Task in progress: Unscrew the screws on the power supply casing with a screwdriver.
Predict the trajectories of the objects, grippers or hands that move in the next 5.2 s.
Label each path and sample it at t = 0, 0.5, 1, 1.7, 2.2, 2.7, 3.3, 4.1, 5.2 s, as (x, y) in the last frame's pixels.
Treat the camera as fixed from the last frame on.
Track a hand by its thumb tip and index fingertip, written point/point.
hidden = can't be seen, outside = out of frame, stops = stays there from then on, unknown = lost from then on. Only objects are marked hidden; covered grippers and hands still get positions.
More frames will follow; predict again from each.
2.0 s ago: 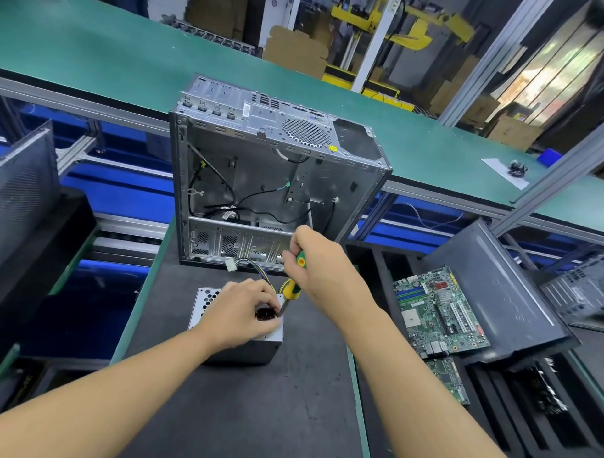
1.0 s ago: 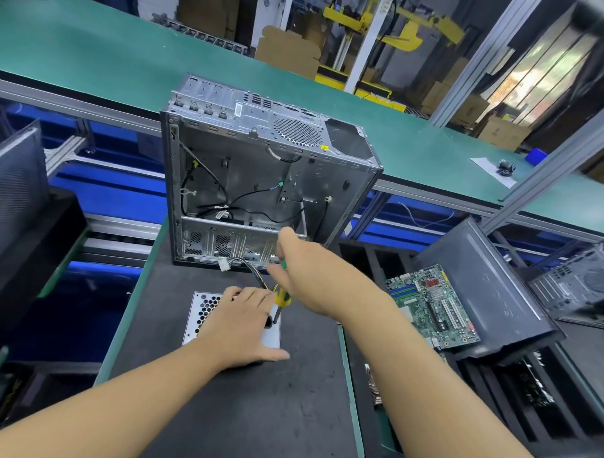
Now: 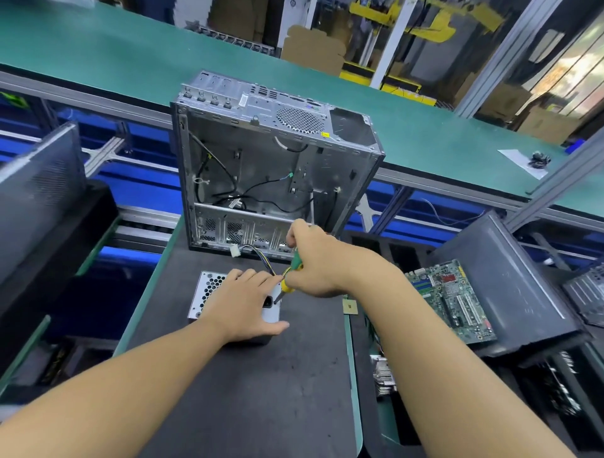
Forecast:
green and yellow screwdriver: (290, 276) (289, 281) (288, 275) (285, 264) (284, 263) (278, 264) (286, 269) (289, 268) (281, 265)
left hand: (288, 325)/(273, 293) (288, 326)/(272, 296) (288, 324)/(270, 290) (287, 309)/(264, 282) (286, 308)/(268, 274) (286, 310)/(259, 291) (266, 291)/(268, 282) (264, 289)/(265, 279) (264, 298)/(267, 285)
right hand: (283, 274)/(294, 247) (275, 255)/(298, 240) (273, 233)/(295, 233) (263, 235)/(295, 225) (267, 221)/(292, 225) (272, 239)/(276, 228) (267, 243)/(291, 233) (275, 229)/(300, 227) (278, 259)/(278, 240)

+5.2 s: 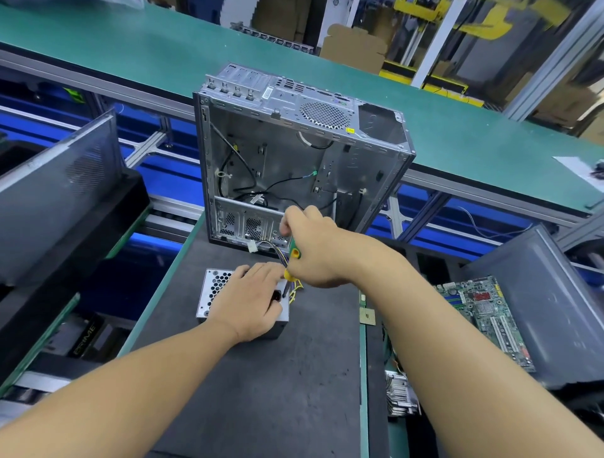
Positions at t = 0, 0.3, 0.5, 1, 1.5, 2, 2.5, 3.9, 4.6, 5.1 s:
green and yellow screwdriver: (291, 265) (291, 269) (291, 272) (298, 271) (293, 266) (288, 255) (287, 267) (358, 254) (451, 308) (346, 269)
left hand: (274, 298)/(279, 285) (280, 295)/(277, 288) (281, 294)/(278, 288) (284, 293)/(280, 287) (284, 302)/(280, 285) (284, 301)/(278, 287) (282, 298)/(283, 296) (302, 291)/(301, 293) (389, 404)/(395, 408) (271, 338)/(290, 260)
right hand: (287, 259)/(289, 239) (285, 241)/(291, 235) (276, 235)/(295, 221) (290, 238)/(305, 233) (297, 245)/(298, 236) (285, 258)/(285, 239) (275, 237)/(297, 238) (356, 234)/(358, 232) (451, 287)/(454, 287) (341, 244)/(351, 234)

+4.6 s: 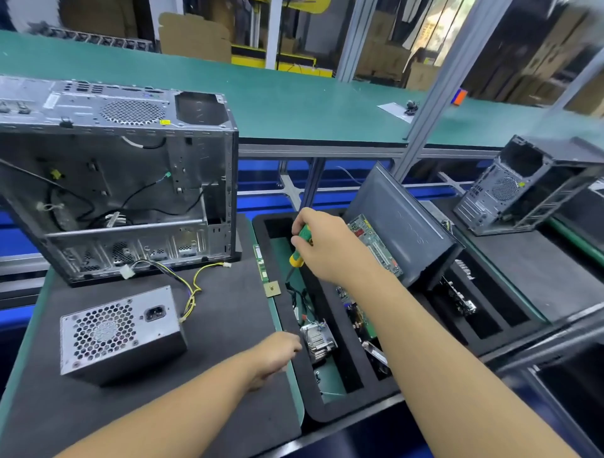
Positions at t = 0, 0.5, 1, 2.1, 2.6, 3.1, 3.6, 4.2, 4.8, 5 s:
green and yellow screwdriver: (300, 251) (195, 254) (118, 271) (116, 269) (109, 271) (104, 275) (104, 288) (97, 286) (98, 284) (93, 286)
grey metal power supply: (124, 335) (126, 338) (113, 333) (110, 333) (108, 334) (107, 334) (109, 338) (119, 333) stops
left hand: (296, 351)/(299, 352) (162, 350)/(161, 269) (134, 318)/(136, 308) (132, 306)/(135, 308) (133, 308)/(134, 309) (135, 308)/(133, 310) (130, 316)/(133, 296) (148, 312)/(123, 300) (145, 311)/(122, 306) (144, 311)/(123, 306)
right hand: (294, 234)/(296, 233) (180, 233)/(188, 220) (110, 250)/(117, 244) (110, 248)/(117, 242) (99, 252)/(108, 244) (88, 261)/(104, 250) (82, 276)/(113, 260) (92, 282)/(94, 266) (83, 253)/(106, 247) (91, 282)/(96, 257)

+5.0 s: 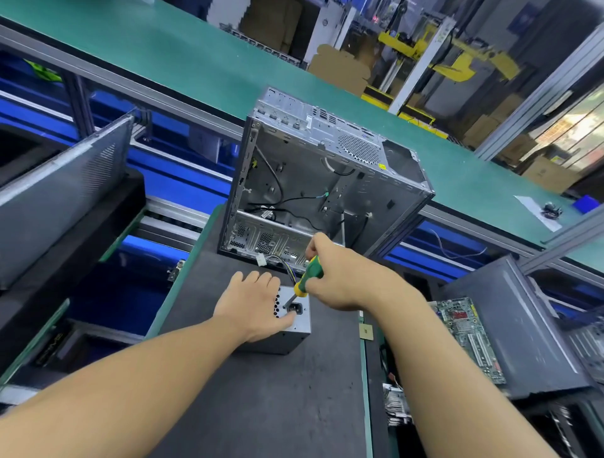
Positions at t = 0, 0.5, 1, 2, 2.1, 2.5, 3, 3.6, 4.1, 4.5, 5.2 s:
left hand: (293, 310)/(269, 294) (292, 309)/(269, 293) (291, 309)/(270, 292) (290, 310)/(270, 293) (289, 309)/(271, 292) (288, 309)/(271, 292) (289, 308)/(270, 292) (290, 308)/(271, 290) (293, 303)/(272, 289) (295, 306)/(276, 296) (283, 311)/(282, 305)
right hand: (306, 280)/(312, 261) (299, 262)/(327, 260) (315, 258)/(321, 259) (286, 259)/(314, 251) (295, 249)/(313, 254) (299, 250)/(311, 252) (304, 267)/(302, 258) (289, 249)/(309, 251) (298, 245)/(306, 250) (295, 243)/(306, 246) (297, 247)/(312, 249)

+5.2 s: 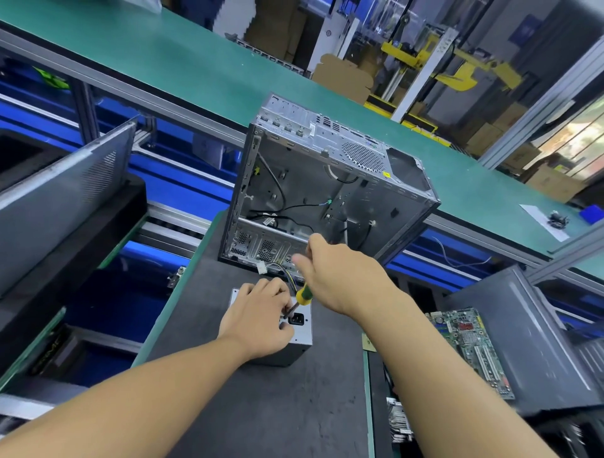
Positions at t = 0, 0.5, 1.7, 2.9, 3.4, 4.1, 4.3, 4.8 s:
green and yellow screwdriver: (306, 293) (304, 289) (331, 297) (439, 332) (514, 426) (425, 326) (376, 318) (357, 295)
grey metal power supply: (269, 328) (269, 328) (270, 333) (273, 335) (273, 335) (274, 340) (267, 332) (292, 339)
left hand: (284, 322)/(283, 316) (281, 319)/(282, 315) (288, 320)/(290, 321) (337, 345)/(347, 341) outside (300, 378)/(317, 301) (263, 351)/(290, 284) (307, 345)/(282, 282)
right hand: (299, 256)/(314, 258) (311, 276)/(299, 267) (340, 267)/(337, 266) (462, 308)/(461, 311) (540, 399)/(540, 405) (447, 297)/(451, 300) (389, 286)/(395, 290) (369, 269)/(374, 275)

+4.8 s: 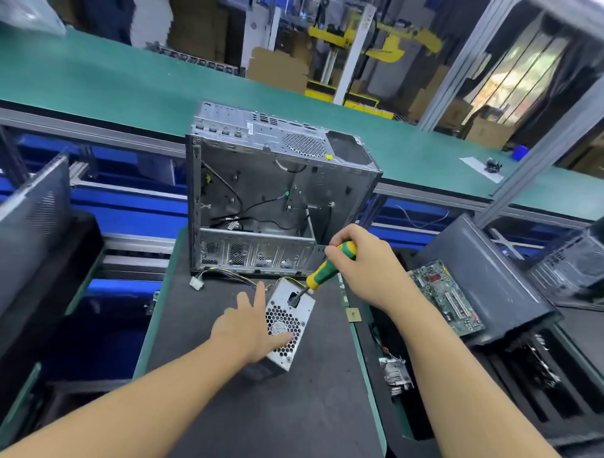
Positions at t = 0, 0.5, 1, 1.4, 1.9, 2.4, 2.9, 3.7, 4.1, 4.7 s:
green and yellow screwdriver: (323, 272) (326, 283) (324, 286) (317, 286) (303, 291) (297, 291) (294, 292) (298, 288) (302, 293) (300, 297)
grey metal power supply: (277, 329) (276, 321) (275, 325) (267, 324) stops
left hand: (292, 331)/(257, 279) (302, 331)/(290, 288) (300, 322)/(301, 314) (292, 316)/(290, 313) (288, 320)/(287, 317) (298, 326)/(281, 289) (288, 322)/(276, 292) (288, 322)/(274, 290) (288, 323)/(276, 292) (286, 325)/(274, 296)
right hand: (328, 246)/(333, 250) (330, 257)/(333, 264) (329, 259)/(332, 267) (318, 261)/(325, 268) (297, 275)/(303, 273) (294, 268)/(312, 270) (286, 262)/(302, 263) (290, 251)/(310, 259) (293, 260)/(315, 272) (298, 276)/(306, 272)

